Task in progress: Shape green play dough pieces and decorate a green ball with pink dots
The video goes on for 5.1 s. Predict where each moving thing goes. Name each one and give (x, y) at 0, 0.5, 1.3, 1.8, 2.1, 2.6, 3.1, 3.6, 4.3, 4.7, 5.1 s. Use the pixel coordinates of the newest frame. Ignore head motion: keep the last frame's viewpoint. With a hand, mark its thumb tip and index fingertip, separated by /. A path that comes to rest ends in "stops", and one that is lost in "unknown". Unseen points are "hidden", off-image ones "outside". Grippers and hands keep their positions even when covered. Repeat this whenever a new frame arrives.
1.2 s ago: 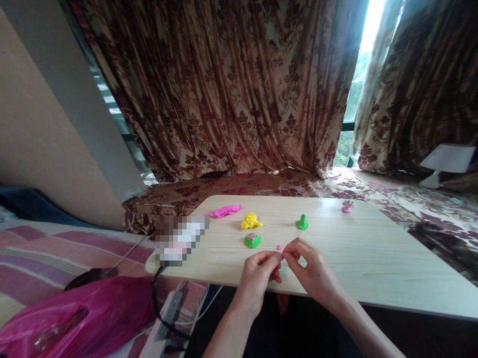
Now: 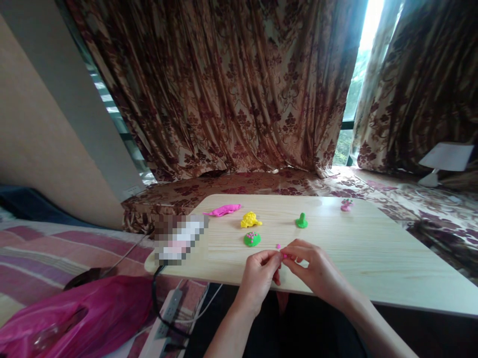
tiny pink dough bit: hidden hidden hidden (287, 251) (311, 237) (311, 241) (316, 244) stops
left hand: (281, 254)/(286, 262) (274, 250)/(281, 249) (282, 255)/(282, 254) (283, 255)/(286, 264) (281, 254)/(282, 257) (281, 255)/(283, 254) (280, 253)/(280, 258) (281, 253)/(285, 262) (274, 249)/(278, 253) (274, 251)/(278, 247) (282, 254)/(285, 251)
right hand: (288, 259)/(281, 262) (302, 249)/(298, 255) (290, 258)/(283, 261) (293, 251)/(291, 258) (314, 238)/(311, 239) (316, 240)/(310, 239) (319, 241)/(312, 241) (288, 256)/(283, 263) (295, 249)/(291, 251) (290, 251)/(284, 249) (289, 252)/(286, 255)

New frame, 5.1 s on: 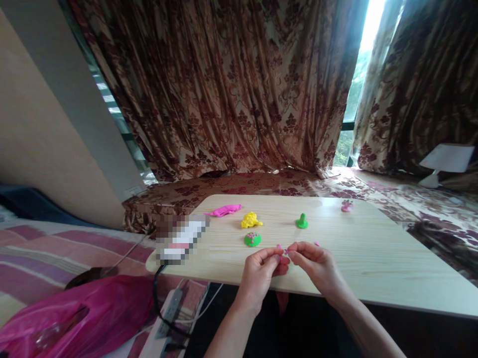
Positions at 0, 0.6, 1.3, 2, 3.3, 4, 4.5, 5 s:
left hand: (283, 254)/(285, 251) (287, 259)/(291, 252) (276, 249)/(279, 246) (276, 255)/(279, 241) (256, 240)/(273, 229) (269, 207)/(279, 214) (279, 213)/(283, 215) (281, 227)/(285, 227)
right hand: (289, 252)/(287, 255) (291, 251)/(288, 254) (280, 261)/(272, 260) (281, 270)/(268, 253) (266, 269)/(260, 242) (309, 206)/(291, 210) (304, 247)/(297, 244) (303, 251)/(299, 256)

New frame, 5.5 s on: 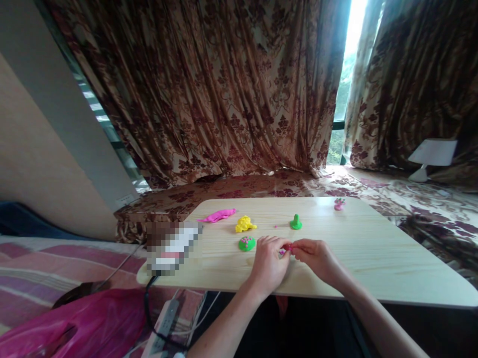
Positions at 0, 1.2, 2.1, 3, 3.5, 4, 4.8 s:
tiny pink dough bit: (290, 247) (299, 241) (290, 244) hidden hidden hidden hidden
left hand: (291, 252)/(298, 244) (274, 243)/(277, 247) (264, 250)/(265, 247) (267, 252)/(274, 244) (253, 249)/(275, 240) (249, 249)/(270, 238) (251, 248)/(271, 238)
right hand: (292, 250)/(288, 252) (302, 245)/(298, 244) (291, 248)/(288, 246) (275, 270)/(262, 255) (264, 283)/(251, 259) (260, 282)/(247, 261) (258, 274)/(250, 253)

